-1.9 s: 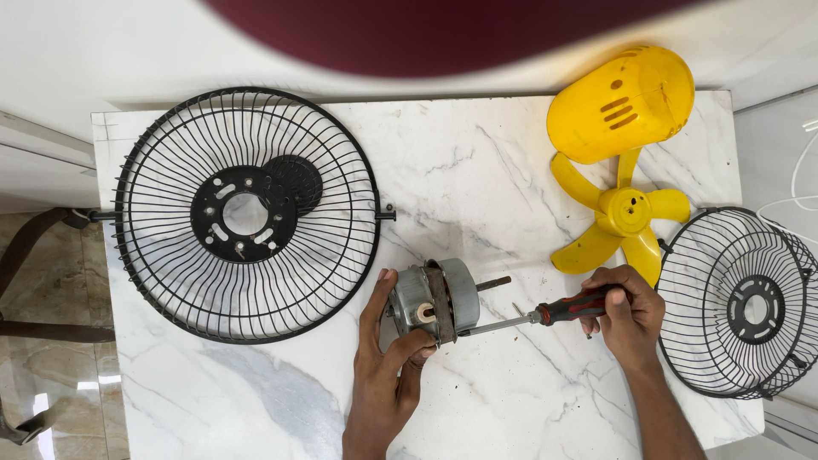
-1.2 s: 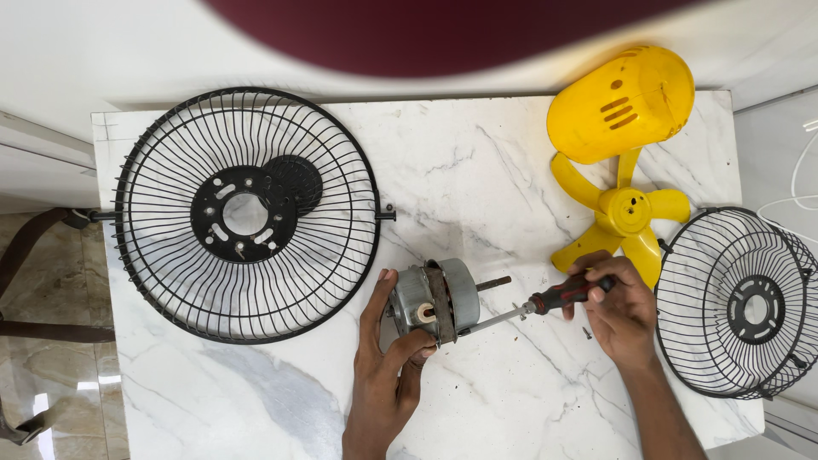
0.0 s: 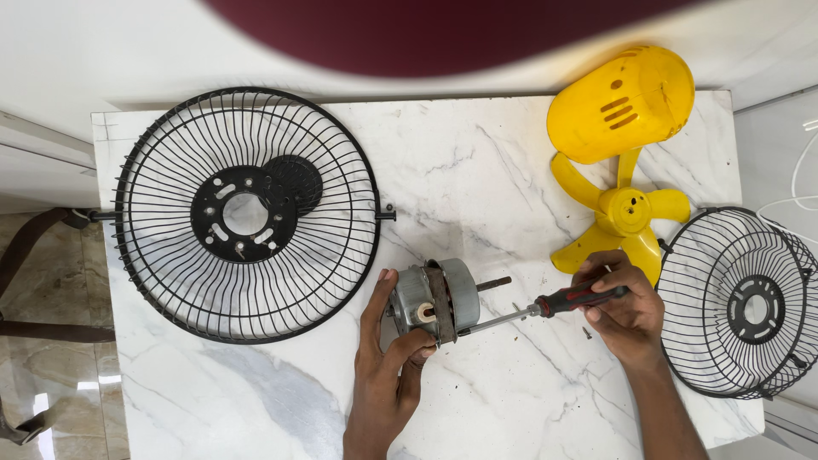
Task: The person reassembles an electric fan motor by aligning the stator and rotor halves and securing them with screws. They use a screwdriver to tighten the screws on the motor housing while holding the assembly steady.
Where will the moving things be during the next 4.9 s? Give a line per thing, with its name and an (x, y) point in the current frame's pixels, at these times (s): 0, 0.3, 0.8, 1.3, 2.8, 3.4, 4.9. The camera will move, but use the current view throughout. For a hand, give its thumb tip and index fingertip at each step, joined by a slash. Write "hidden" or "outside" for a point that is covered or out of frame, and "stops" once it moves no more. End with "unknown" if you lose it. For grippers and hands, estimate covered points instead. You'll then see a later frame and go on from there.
right hand: (591, 315)/(598, 292) (619, 310)/(592, 285) (596, 309)/(603, 299) (600, 302)/(595, 291) (606, 307)/(596, 282) (594, 298)/(585, 274) (606, 290)/(597, 283)

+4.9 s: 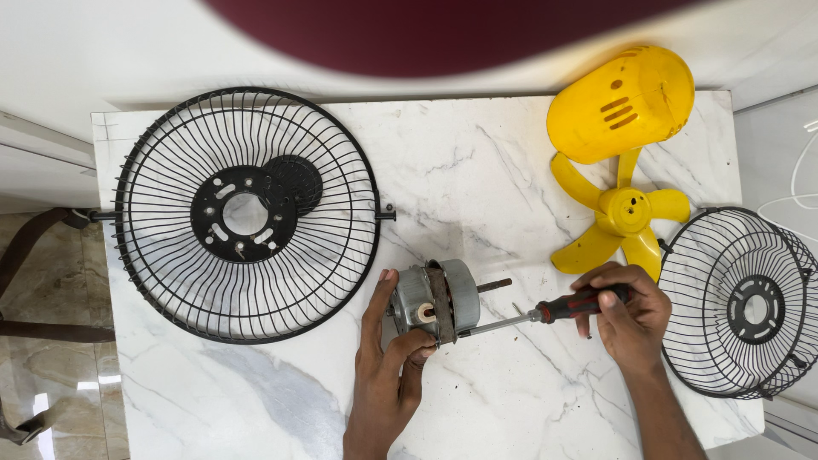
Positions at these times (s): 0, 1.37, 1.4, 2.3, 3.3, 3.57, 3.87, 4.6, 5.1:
right hand: (606, 290)/(597, 283) (613, 303)/(594, 273) (621, 308)/(600, 276) (614, 325)/(618, 298) (596, 291)/(581, 275) (598, 293)/(582, 278) (588, 303)/(586, 276) (589, 304)/(590, 276) (604, 308)/(595, 282)

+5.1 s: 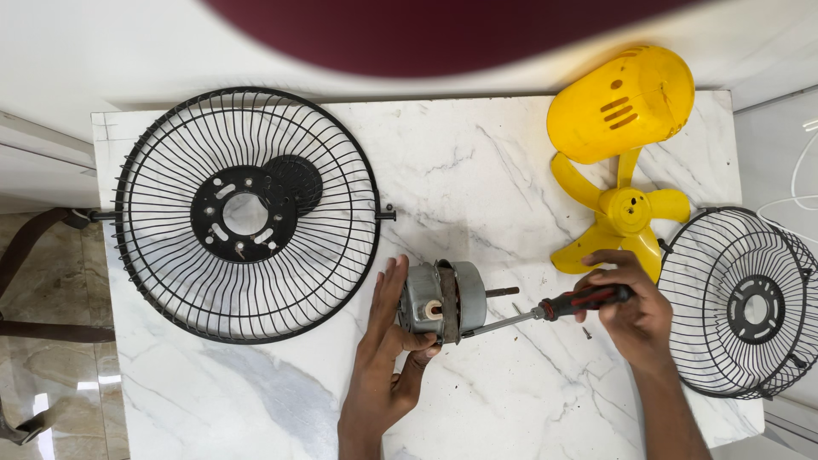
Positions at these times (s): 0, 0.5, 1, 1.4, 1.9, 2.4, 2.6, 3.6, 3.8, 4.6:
left hand: (440, 342)/(425, 342) (449, 343)/(442, 351) (446, 340)/(435, 350) (442, 340)/(431, 350) stops
right hand: (604, 307)/(594, 282) (609, 302)/(609, 266) (621, 280)/(603, 261) (611, 289)/(603, 265) (625, 298)/(600, 273) (612, 294)/(594, 272) (598, 313)/(596, 280) (623, 307)/(600, 285) (624, 307)/(609, 285) (603, 316)/(606, 288)

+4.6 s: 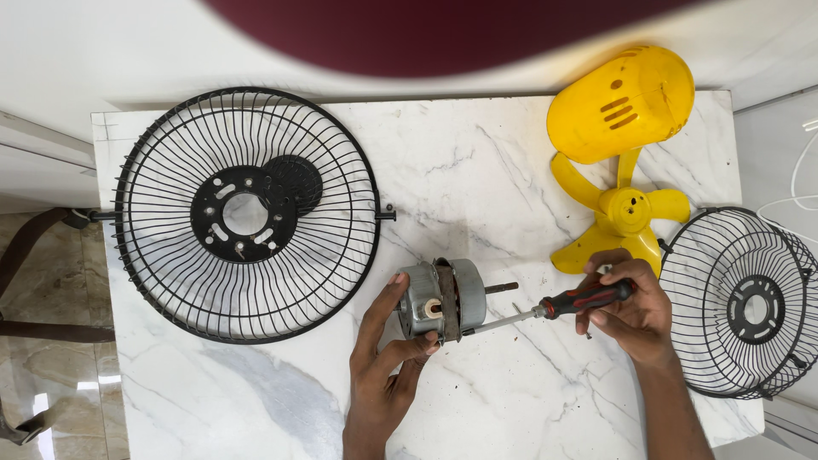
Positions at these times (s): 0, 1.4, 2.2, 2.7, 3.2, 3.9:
left hand: (440, 340)/(427, 349) (446, 344)/(443, 348) (443, 354)/(441, 354) (455, 361)/(447, 348) (448, 351)/(442, 341) (444, 356)/(442, 348)
right hand: (603, 316)/(606, 287) (618, 287)/(603, 276) (599, 287)/(595, 271) (602, 280)/(598, 264) (609, 281)/(605, 267) (596, 296)/(596, 271)

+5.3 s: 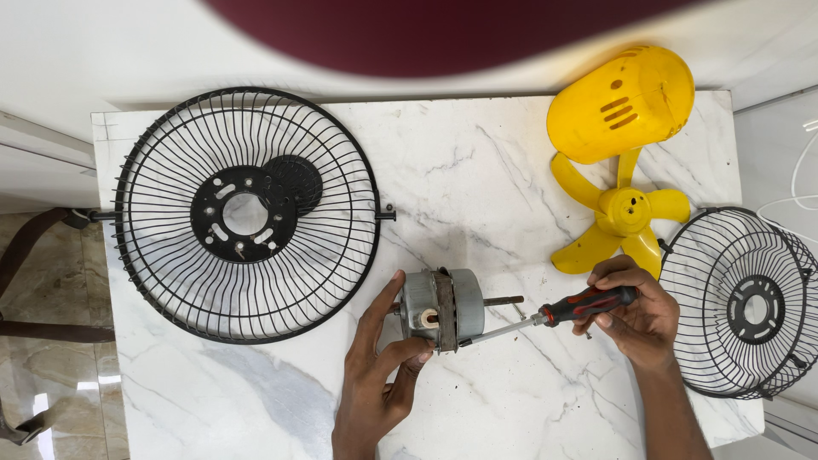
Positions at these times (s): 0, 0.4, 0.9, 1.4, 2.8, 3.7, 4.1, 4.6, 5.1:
red and black screwdriver: (557, 313) (558, 307) (555, 295) (558, 300) stops
left hand: (430, 347)/(427, 346) (427, 350)/(422, 353) (433, 347)/(441, 339) (439, 353)/(448, 344) stops
right hand: (596, 313)/(599, 282) (595, 305)/(597, 279) (613, 291)/(601, 259) (632, 304)/(598, 275) (612, 308)/(608, 279) (603, 308)/(604, 281) (613, 310)/(606, 281) (612, 310)/(622, 285) (610, 298)/(618, 279)

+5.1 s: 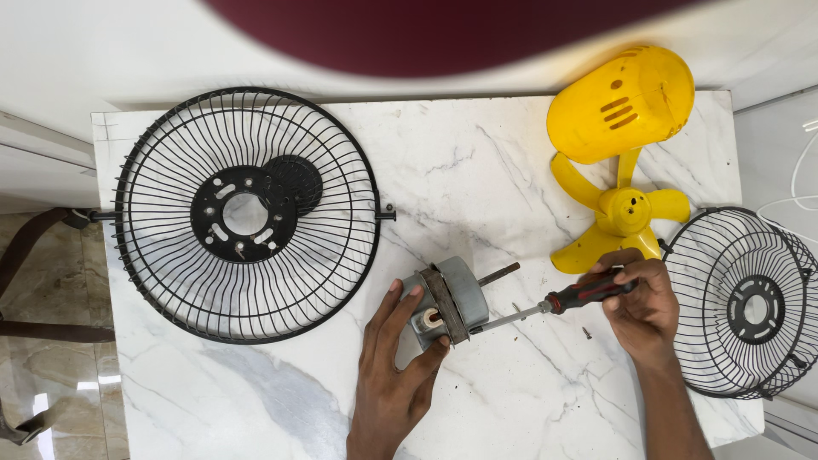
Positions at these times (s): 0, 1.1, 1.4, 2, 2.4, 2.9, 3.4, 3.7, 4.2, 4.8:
right hand: (609, 297)/(617, 278) (637, 299)/(614, 274) (623, 298)/(617, 274) (626, 297)/(607, 269) (626, 295)/(608, 266) (618, 290)/(599, 268) (620, 309)/(602, 277) (621, 308)/(609, 276) (621, 304)/(626, 276) (608, 301)/(609, 268)

